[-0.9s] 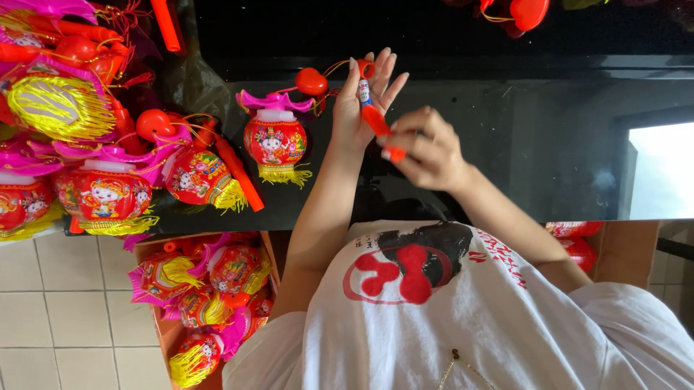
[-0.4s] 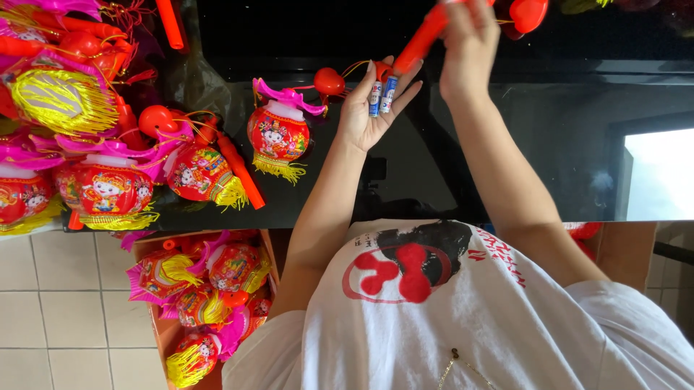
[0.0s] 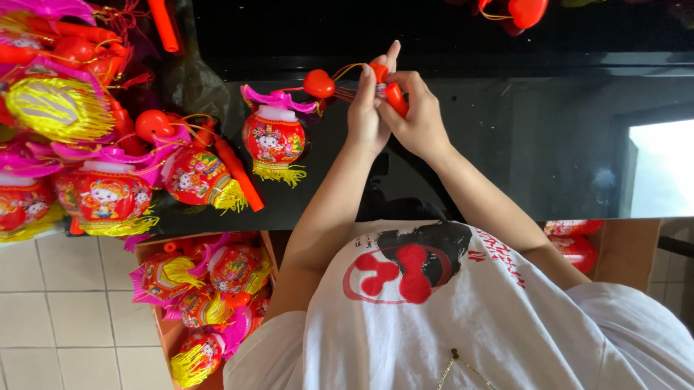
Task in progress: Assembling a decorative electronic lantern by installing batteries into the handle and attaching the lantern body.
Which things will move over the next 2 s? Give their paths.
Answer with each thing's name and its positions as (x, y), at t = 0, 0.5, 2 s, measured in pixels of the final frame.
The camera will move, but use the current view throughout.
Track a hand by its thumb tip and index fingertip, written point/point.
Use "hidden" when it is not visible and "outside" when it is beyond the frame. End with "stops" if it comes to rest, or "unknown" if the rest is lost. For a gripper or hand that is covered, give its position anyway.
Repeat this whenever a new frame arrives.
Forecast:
red plastic handle tube: (396, 99) (418, 70) (401, 99)
blue and white battery: (381, 91) (411, 75) (417, 58)
left hand: (367, 69)/(388, 60) (356, 62)/(372, 48) (373, 69)/(381, 54)
right hand: (378, 102)/(389, 82) (410, 82)/(418, 69) (409, 112)/(407, 108)

